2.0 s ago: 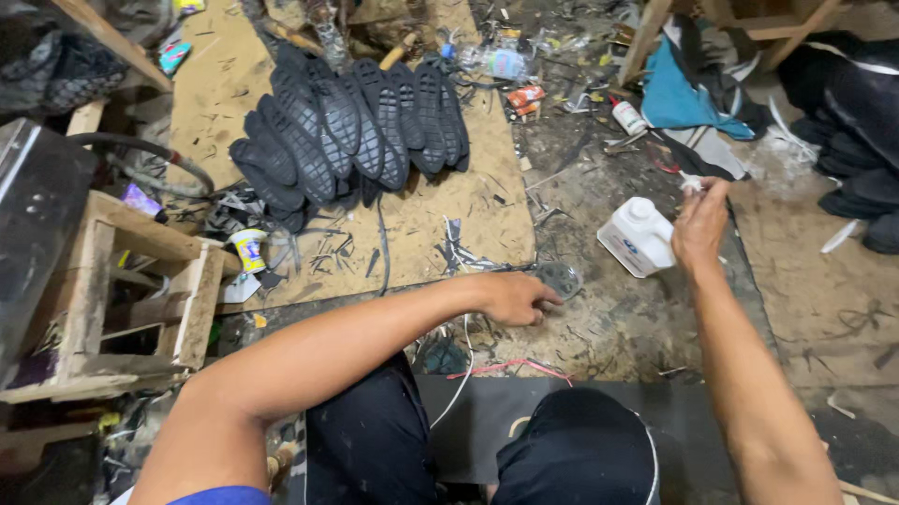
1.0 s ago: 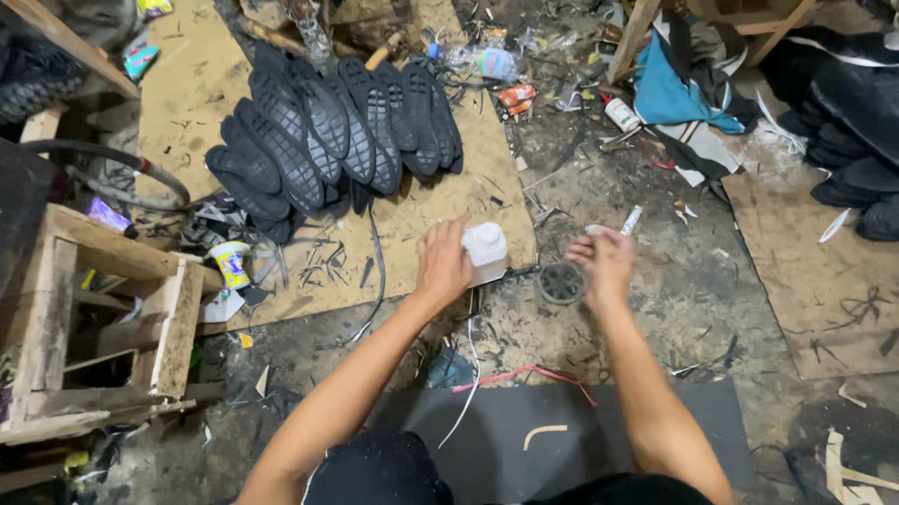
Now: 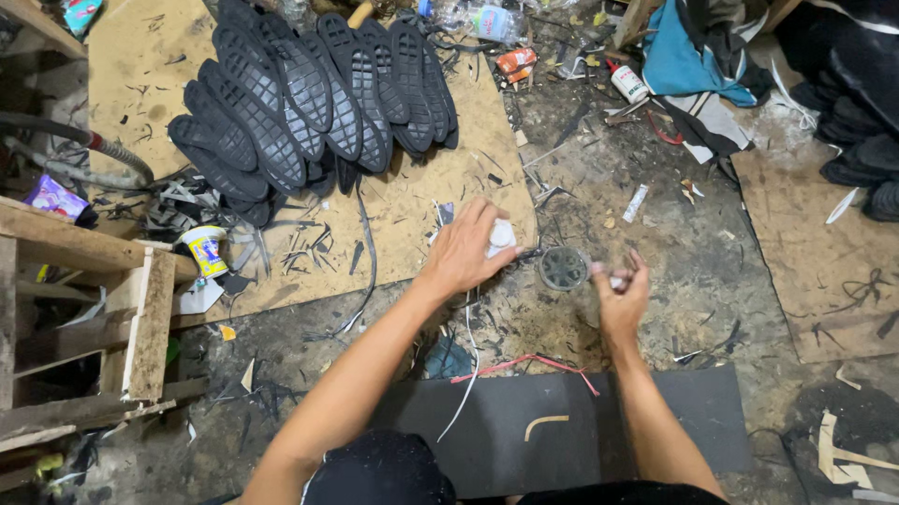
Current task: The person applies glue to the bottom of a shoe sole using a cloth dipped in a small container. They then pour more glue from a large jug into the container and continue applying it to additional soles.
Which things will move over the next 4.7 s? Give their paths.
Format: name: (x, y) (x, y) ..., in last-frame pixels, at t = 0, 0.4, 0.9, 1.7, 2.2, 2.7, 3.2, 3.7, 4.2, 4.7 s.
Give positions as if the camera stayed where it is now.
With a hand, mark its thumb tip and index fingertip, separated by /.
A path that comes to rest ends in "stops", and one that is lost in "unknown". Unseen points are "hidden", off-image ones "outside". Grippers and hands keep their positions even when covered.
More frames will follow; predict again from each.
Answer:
white jug cap: (501, 231) (502, 231) (501, 219) (489, 199) stops
small clear plastic cup: (563, 268) (564, 268) (563, 248) (531, 229) (531, 226) (527, 221) (523, 220) (515, 218) (501, 215) (521, 220)
left hand: (516, 249)/(499, 221) (520, 249)/(496, 223) (514, 226)/(491, 210) (499, 206)/(483, 189) stops
right hand: (588, 264)/(628, 245) (549, 290)/(590, 245) (561, 272)/(584, 222) (555, 258)/(548, 195) (555, 254)/(545, 192) (558, 250)/(541, 188) (559, 248)/(531, 190) (560, 239)/(519, 188) (541, 237)/(498, 199) (551, 244)/(536, 190)

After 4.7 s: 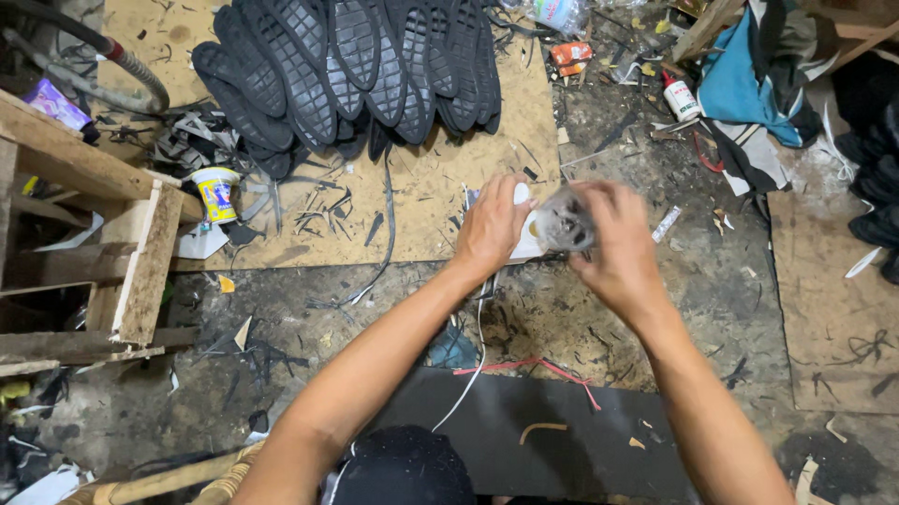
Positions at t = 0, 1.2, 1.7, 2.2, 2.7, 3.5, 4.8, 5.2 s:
white jug cap: (521, 194) (535, 232) (532, 230) (535, 229) hidden hidden hidden hidden
small clear plastic cup: (565, 223) hidden hidden hidden hidden (568, 290) stops
left hand: (532, 202)/(522, 177) (519, 252)/(542, 194) (520, 260)/(538, 187) (522, 260)/(539, 186) (520, 259)/(536, 182) (518, 259)/(530, 194) (519, 258)/(521, 214) (521, 258)/(523, 212)
right hand: (581, 251)/(579, 194) (545, 264)/(551, 230) (528, 243)/(535, 217) (530, 243)/(539, 217) (532, 244)/(528, 215) (525, 241)/(522, 219) (524, 246)/(533, 218) (520, 237)/(544, 225)

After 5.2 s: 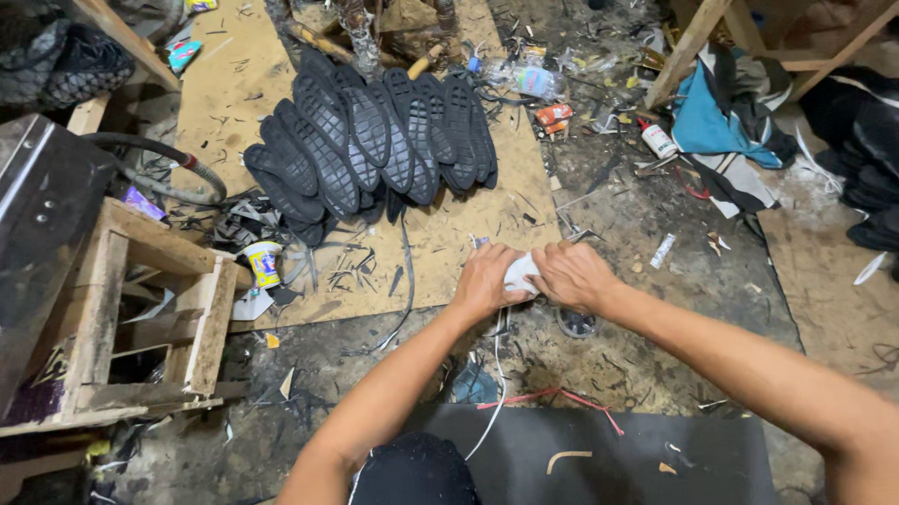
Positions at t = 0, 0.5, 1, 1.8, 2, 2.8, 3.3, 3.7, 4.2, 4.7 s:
white plastic glue jug: (521, 275) (520, 271) (515, 272) (528, 234) (548, 236) (641, 191) stops
white jug cap: hidden hidden hidden (536, 206) (556, 203) (673, 157) stops
small clear plastic cup: (577, 320) (577, 320) (577, 320) (577, 320) (577, 320) (577, 320) (604, 281) (597, 259) (625, 264) (625, 264)
left hand: (530, 295)/(526, 253) (524, 292)/(520, 253) (521, 291)/(498, 264) (536, 283)/(528, 248) (541, 301)/(549, 274) (533, 354)/(548, 335) (531, 356)/(546, 336) (508, 310)/(517, 291) (448, 392)/(453, 378) (449, 234)/(446, 212)
right hand: (527, 276)/(549, 263) (524, 272)/(547, 260) (520, 270)/(544, 262) (525, 243)/(536, 244) (546, 230)/(558, 230) (609, 262)/(616, 266) (582, 303)/(609, 249) (584, 270)/(593, 234) (526, 421)/(508, 397) (527, 277)/(518, 261)

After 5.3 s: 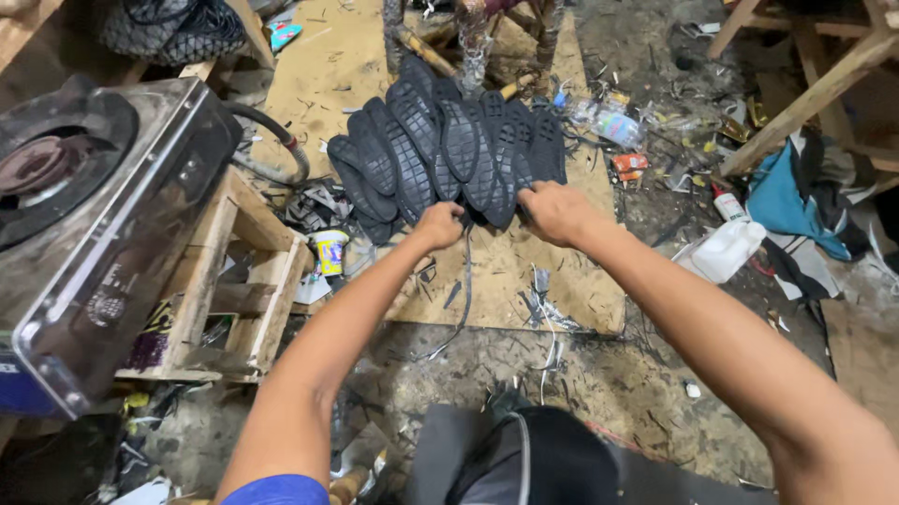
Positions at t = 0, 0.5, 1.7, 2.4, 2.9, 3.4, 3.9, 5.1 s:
black rubber shoe sole: hidden hidden (500, 277) (508, 308) (547, 287) (573, 287) (581, 293) (600, 278)
black rubber shoe sole: hidden hidden (518, 302) (525, 337) (537, 329) (566, 310) (568, 311) (587, 285)
left hand: (474, 218)/(473, 204) (461, 190)/(433, 162) (501, 338)/(491, 321) (483, 304)/(451, 285) (497, 312)/(497, 277) (501, 303)/(503, 275) (506, 304)/(507, 276) (514, 313)/(516, 270)
right hand: (520, 230)/(518, 200) (486, 203)/(491, 152) (513, 340)/(521, 317) (504, 332)/(516, 300) (548, 326)/(548, 300) (587, 306)/(578, 279) (590, 304)/(579, 279) (605, 310)/(600, 279)

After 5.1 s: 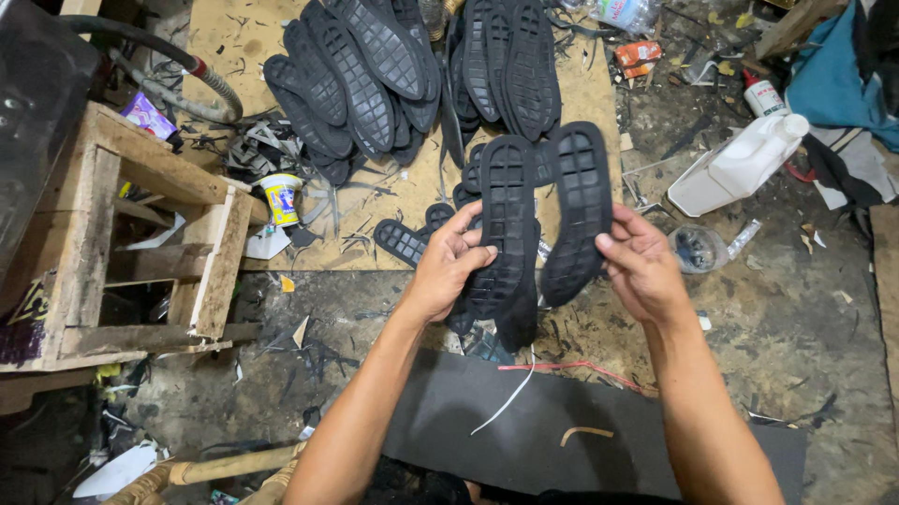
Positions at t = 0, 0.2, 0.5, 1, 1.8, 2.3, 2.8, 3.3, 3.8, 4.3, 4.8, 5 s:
black rubber shoe sole: (503, 227) (492, 229) (520, 258) (582, 242) (582, 242) (582, 242) hidden hidden hidden hidden hidden hidden
black rubber shoe sole: (579, 213) (593, 229) (577, 249) hidden hidden hidden hidden hidden hidden hidden hidden hidden
black rubber shoe sole: hidden hidden hidden (502, 281) (509, 237) (555, 256) (587, 263) (587, 263) hidden hidden hidden hidden
black rubber shoe sole: (440, 220) (440, 220) (440, 220) (440, 220) (440, 220) (440, 220) (453, 259) (461, 251) (494, 224) (521, 243) (595, 266) (591, 242)
black rubber shoe sole: (542, 163) (542, 163) (542, 163) (542, 163) (542, 163) (542, 163) (542, 163) (532, 174) (585, 234) (591, 239) hidden hidden
left hand: (492, 253)/(494, 202) (491, 250)/(492, 201) (519, 259)/(512, 220) (487, 256)/(468, 229) (499, 255)/(495, 209) (506, 256)/(503, 220) (461, 255)/(419, 224) (463, 262)/(459, 235) (486, 248)/(478, 207) (510, 263)/(509, 222) (489, 248)/(488, 221) (492, 226)/(484, 198)
right hand: (601, 240)/(595, 204) (610, 241)/(609, 207) (570, 255)/(568, 233) (591, 250)/(603, 226) (600, 247)/(616, 221) (563, 257)/(559, 240) (527, 232)/(523, 209) (513, 173)/(507, 159) (587, 222)/(588, 207) (544, 253)/(541, 232) (585, 236)/(595, 210) (508, 213)/(515, 184)

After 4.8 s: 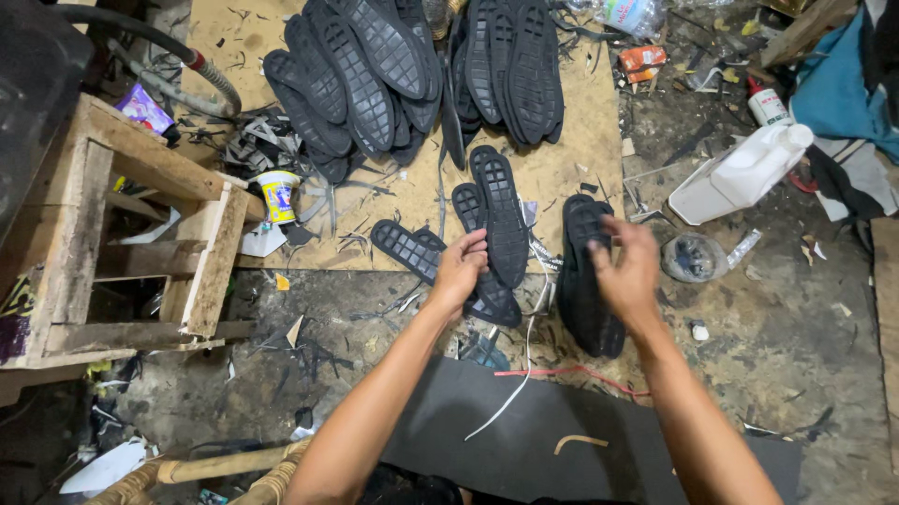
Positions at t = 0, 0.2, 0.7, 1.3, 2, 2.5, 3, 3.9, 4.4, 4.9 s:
black rubber shoe sole: (593, 274) (590, 250) (590, 250) (590, 250) hidden hidden hidden hidden hidden hidden
black rubber shoe sole: (500, 215) (498, 211) (498, 202) (534, 259) (592, 275) hidden hidden hidden hidden hidden
black rubber shoe sole: hidden hidden hidden (511, 261) (516, 241) (593, 272) (593, 272) hidden hidden hidden
black rubber shoe sole: (473, 224) (473, 224) (473, 224) (473, 224) (473, 224) (473, 224) (478, 245) (598, 254) (601, 252) hidden
black rubber shoe sole: (421, 260) (421, 260) (421, 260) (421, 260) (421, 260) (421, 260) (432, 263) (529, 252) (571, 282) (603, 280)
black rubber shoe sole: hidden hidden hidden hidden hidden hidden hidden (447, 267) (447, 267) (464, 279)
left hand: (487, 251)/(487, 223) (491, 228)/(483, 199) (495, 211)/(498, 193) (511, 252)/(507, 229) (501, 254)/(496, 217) (470, 248)/(461, 225) (421, 250)/(399, 238) (508, 259)/(510, 219) (545, 290)/(549, 253) (439, 252)/(392, 240)
right hand: (584, 241)/(594, 215) (507, 216)/(515, 187) (474, 210)/(498, 182) (531, 264)/(541, 247) (591, 256)/(596, 237) (604, 250)/(620, 225) (470, 246)/(491, 197) (573, 289)/(597, 239) (568, 292)/(572, 269) (604, 282)/(635, 249)

